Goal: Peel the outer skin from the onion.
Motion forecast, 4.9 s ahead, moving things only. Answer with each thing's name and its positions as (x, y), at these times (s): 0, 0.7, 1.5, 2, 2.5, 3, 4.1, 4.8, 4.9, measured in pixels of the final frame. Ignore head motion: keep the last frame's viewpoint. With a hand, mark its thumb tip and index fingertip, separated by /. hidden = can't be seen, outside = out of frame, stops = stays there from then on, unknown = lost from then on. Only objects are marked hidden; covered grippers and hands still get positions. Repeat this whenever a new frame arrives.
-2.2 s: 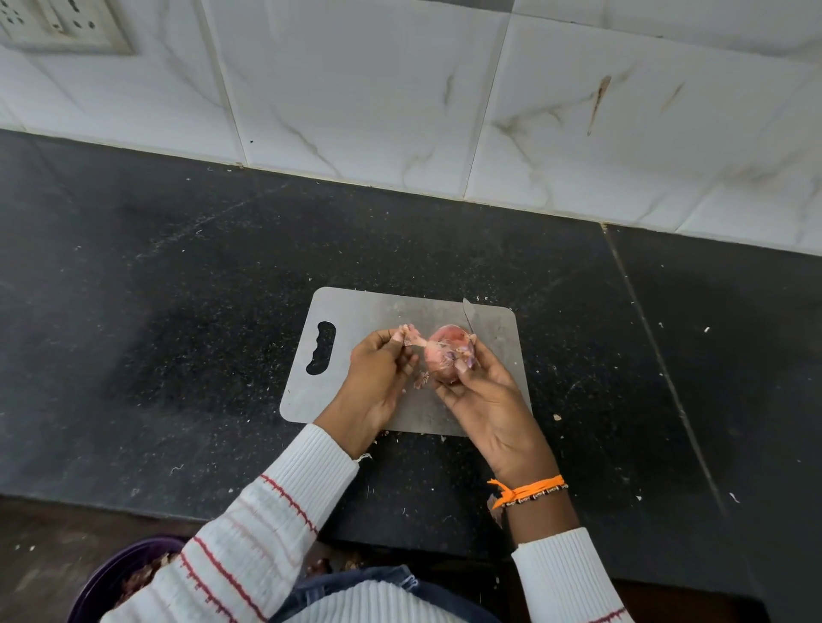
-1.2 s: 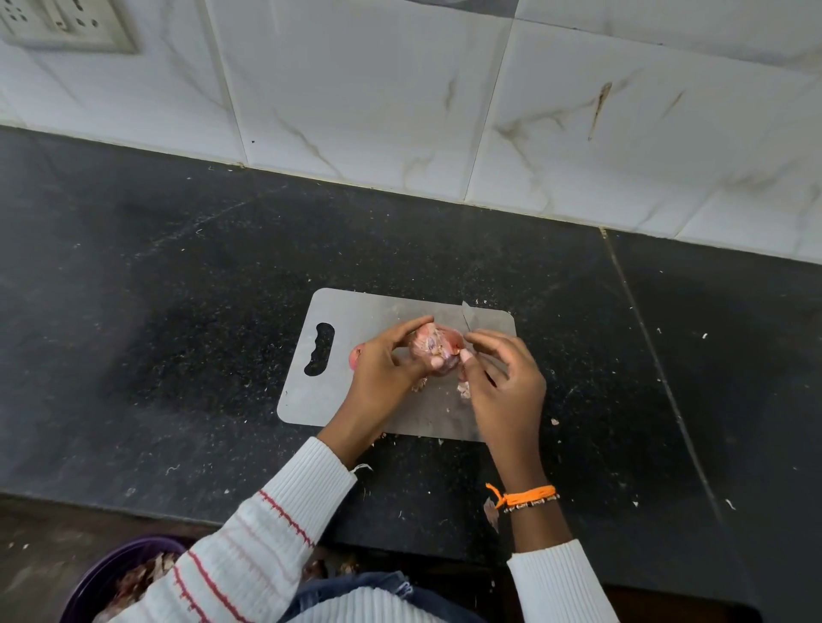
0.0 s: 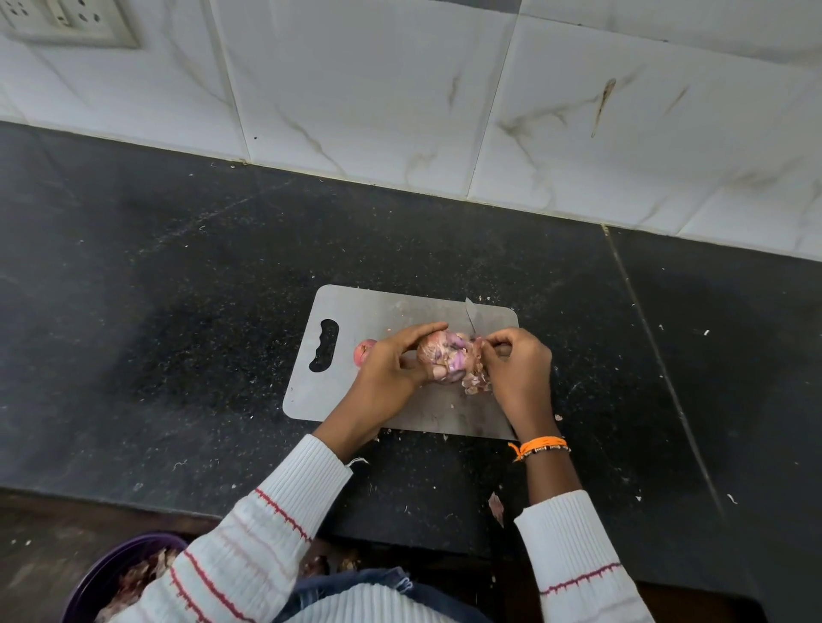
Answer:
large red onion: (446, 356) (433, 351) (433, 353) (422, 339) (415, 345) (416, 352) (421, 346) (426, 334) (420, 335)
left hand: (443, 373)/(448, 326) (435, 360)/(426, 326) (445, 368)/(435, 329) (427, 343)/(421, 323) (436, 365)/(413, 332) (440, 372)/(414, 337) (429, 351)/(417, 325) (412, 336)/(418, 320) (412, 339)/(413, 320)
right hand: (484, 341)/(484, 342) (453, 329)/(457, 337) (449, 324)/(454, 336) (466, 358)/(474, 354) (437, 339)/(440, 332) (437, 346)/(440, 340) (462, 325)/(455, 331) (464, 350)/(462, 343) (469, 334)/(458, 326)

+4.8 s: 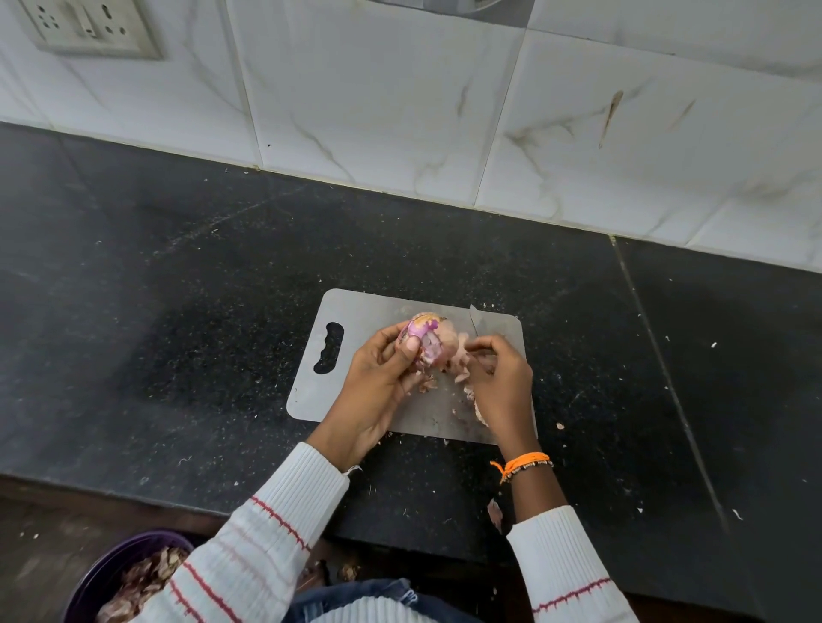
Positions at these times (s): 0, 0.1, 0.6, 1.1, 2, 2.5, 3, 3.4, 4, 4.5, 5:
large red onion: (429, 339) (423, 339) (436, 349) (438, 360) (436, 362) (443, 367) (439, 369) (456, 356) (443, 362) stops
left hand: (415, 341)/(422, 325) (415, 344)/(417, 325) (417, 343)/(426, 322) (421, 359)/(422, 351) (410, 354)/(417, 354) (402, 350)/(414, 340) (433, 347)/(431, 337) (406, 347)/(414, 336) (426, 333)/(428, 330) (431, 342)/(435, 332) (420, 335)/(426, 327)
right hand: (467, 356)/(464, 349) (472, 340)/(461, 332) (437, 353)/(437, 315) (423, 379)/(430, 324) (412, 383)/(425, 331) (437, 375)/(437, 346) (452, 355)/(428, 345) (479, 338)/(445, 336) (454, 350)/(437, 342) (415, 393)/(439, 330) (417, 395)/(437, 337)

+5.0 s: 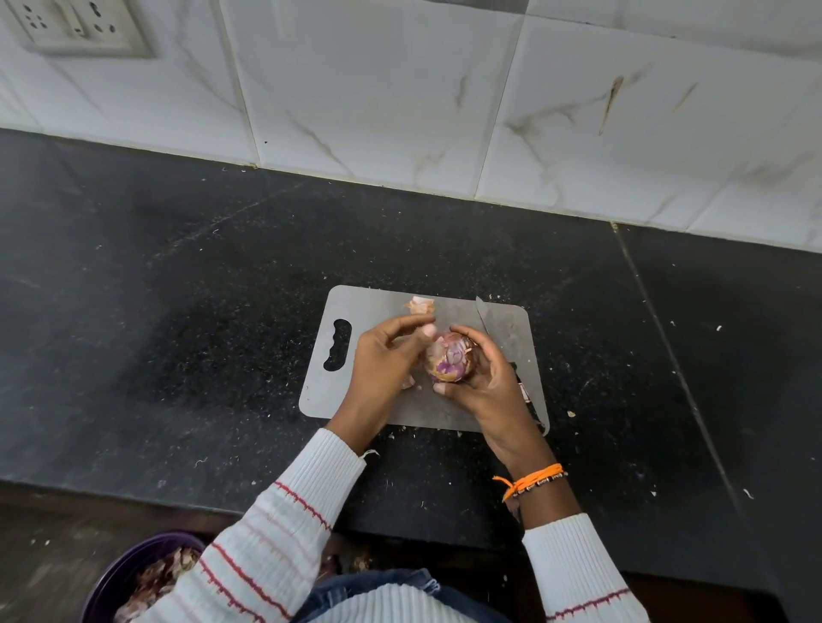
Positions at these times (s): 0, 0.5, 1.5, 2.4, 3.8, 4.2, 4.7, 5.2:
left hand: (431, 328)/(437, 320) (423, 336)/(425, 336) (435, 321)/(438, 329) (447, 321)/(455, 308) (435, 355)/(436, 344) (407, 342)/(419, 336) (444, 337)/(448, 328) (457, 355)/(456, 329)
right hand: (431, 389)/(448, 330) (433, 410)/(442, 345) (444, 387)/(459, 330) (453, 382)/(468, 325) (432, 391)/(450, 346) (444, 391)/(457, 338) (440, 381)/(454, 338) (467, 343)/(477, 325)

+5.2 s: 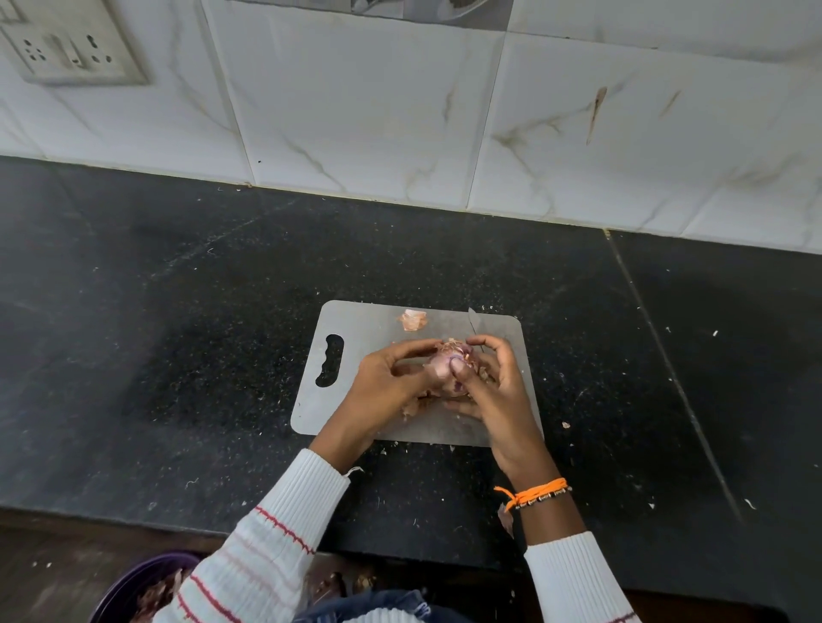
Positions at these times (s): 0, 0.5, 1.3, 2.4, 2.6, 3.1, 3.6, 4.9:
large red onion: (451, 367) (435, 368) (421, 368) (425, 367) (425, 367) (419, 364) (418, 364) (428, 368)
left hand: (446, 369)/(445, 342) (443, 385)/(438, 337) (452, 394)/(427, 347) (447, 384)/(444, 376) (443, 383)/(442, 372) (439, 382)/(435, 374) (443, 380)/(425, 332) (436, 388)/(429, 343)
right hand: (455, 356)/(466, 338) (461, 355)/(458, 353) (456, 358)/(450, 353) (457, 363)/(450, 362) (455, 364)/(449, 364) (450, 366)/(443, 364) (466, 355)/(466, 350) (470, 363)/(474, 360)

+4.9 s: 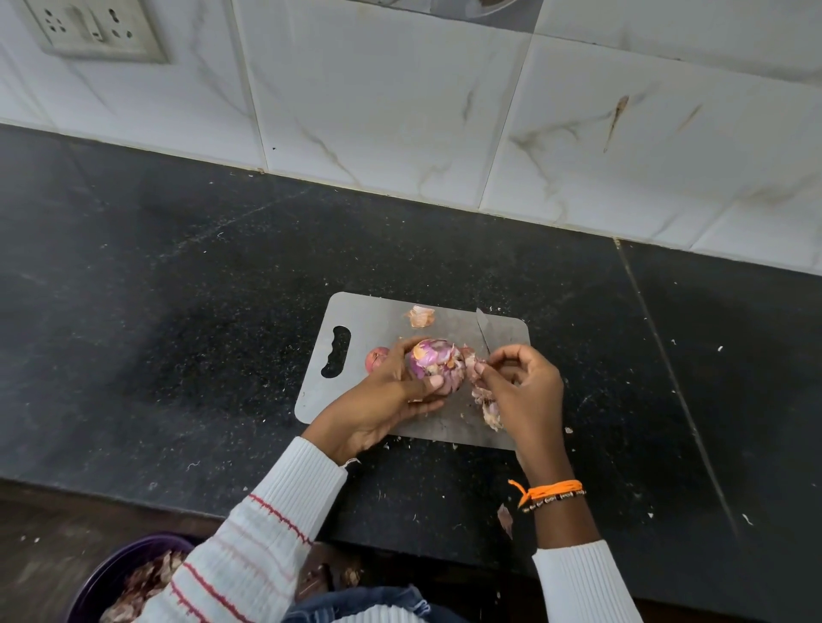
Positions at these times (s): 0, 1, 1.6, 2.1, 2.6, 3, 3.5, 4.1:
large red onion: (435, 366) (438, 357) (438, 349) (448, 357) (456, 366) (447, 378) stops
left hand: (443, 386)/(438, 341) (454, 370)/(447, 327) (439, 360)/(436, 332) (449, 372)/(455, 325) (443, 364)/(443, 359) (431, 352)/(432, 353) (427, 352)/(432, 355) (422, 356)/(427, 362)
right hand: (477, 364)/(483, 361) (461, 360)/(463, 360) (483, 384)/(474, 373) (462, 351)/(461, 333) (457, 361)/(456, 344) (439, 379)/(441, 345) (437, 383)/(442, 345) (441, 390)/(437, 356)

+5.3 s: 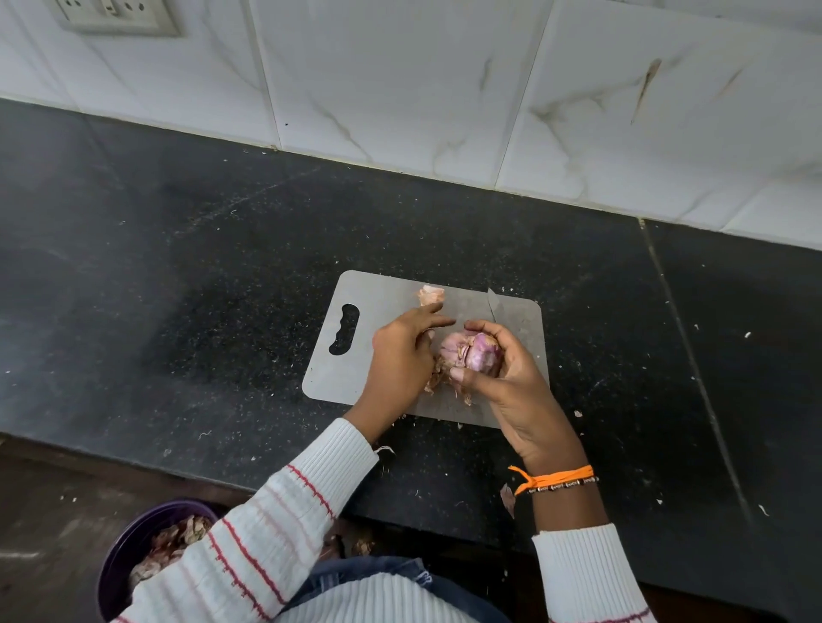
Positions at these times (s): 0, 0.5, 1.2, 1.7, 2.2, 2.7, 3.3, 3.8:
large red onion: (470, 355) (468, 350) (461, 353) (448, 344) (447, 346) (441, 340) (448, 323) (453, 322)
left hand: (424, 332)/(449, 317) (476, 390)/(475, 317) (465, 386)/(466, 330) (458, 377)/(455, 318) (456, 372)/(455, 320) (451, 370)/(450, 314) (447, 340)/(446, 307) (448, 343)/(444, 304)
right hand: (445, 373)/(460, 326) (459, 341)/(481, 334) (498, 329)/(494, 328) (463, 338)/(471, 335) (478, 338)/(472, 331) (461, 343)/(461, 336) (467, 326)/(470, 310) (465, 328)/(474, 312)

